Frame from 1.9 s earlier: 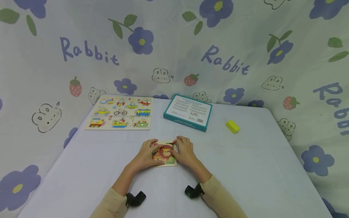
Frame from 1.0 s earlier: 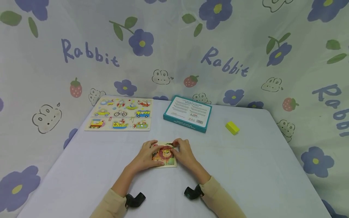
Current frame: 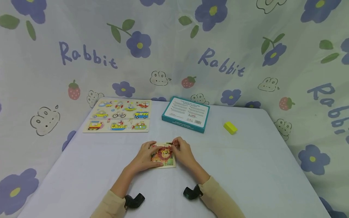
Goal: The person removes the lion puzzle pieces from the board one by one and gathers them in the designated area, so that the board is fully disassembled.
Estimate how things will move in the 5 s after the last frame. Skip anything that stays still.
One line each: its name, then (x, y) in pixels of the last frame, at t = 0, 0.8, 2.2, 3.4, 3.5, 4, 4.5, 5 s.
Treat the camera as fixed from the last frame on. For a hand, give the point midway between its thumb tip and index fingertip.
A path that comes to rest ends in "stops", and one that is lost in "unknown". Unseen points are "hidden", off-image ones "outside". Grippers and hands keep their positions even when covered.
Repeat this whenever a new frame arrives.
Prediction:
dark green and brown puzzle piece: (172, 145) (176, 146) (202, 143) (210, 144) stops
right hand: (169, 146) (175, 144) (201, 141) (211, 143) stops

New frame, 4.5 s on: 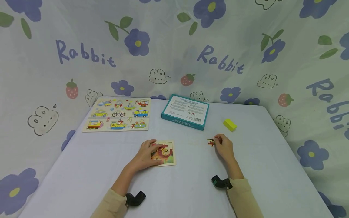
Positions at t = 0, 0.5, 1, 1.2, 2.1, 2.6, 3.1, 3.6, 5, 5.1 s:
right hand: (214, 139) (213, 140) (213, 139) (214, 139) (196, 141) (187, 142) (175, 142) (164, 147) (163, 149) (163, 150)

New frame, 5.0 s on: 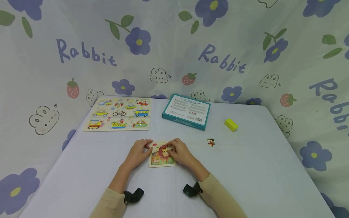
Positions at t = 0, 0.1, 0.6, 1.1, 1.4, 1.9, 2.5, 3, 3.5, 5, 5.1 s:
red lion mane puzzle piece: (163, 147) (163, 147) (164, 146) (163, 146) (163, 146) (164, 145) (170, 142) (180, 136) (192, 132) (198, 142) (198, 142)
right hand: (164, 149) (163, 149) (164, 148) (164, 148) (164, 147) (165, 146) (171, 142) (181, 136) (193, 131) (201, 140) (200, 141)

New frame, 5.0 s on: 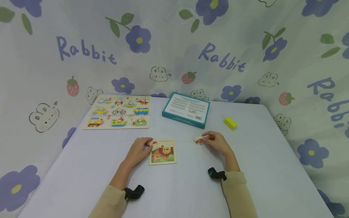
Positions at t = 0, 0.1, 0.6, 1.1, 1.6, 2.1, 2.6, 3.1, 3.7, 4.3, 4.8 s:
right hand: (200, 139) (200, 139) (201, 141) (204, 139) (207, 137) (195, 140) (176, 144) (161, 147) (155, 150) stops

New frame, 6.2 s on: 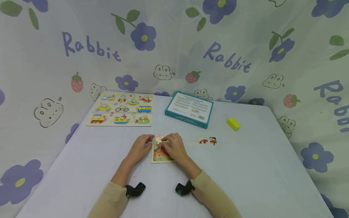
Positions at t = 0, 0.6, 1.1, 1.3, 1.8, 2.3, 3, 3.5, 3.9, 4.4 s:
cream and pink puzzle piece: (159, 139) (163, 138) (172, 139) (176, 139) (186, 136) (189, 137) (191, 139) stops
right hand: (158, 144) (162, 143) (171, 143) (176, 143) (185, 141) (190, 140) (191, 143) (191, 144) (191, 142) (186, 143)

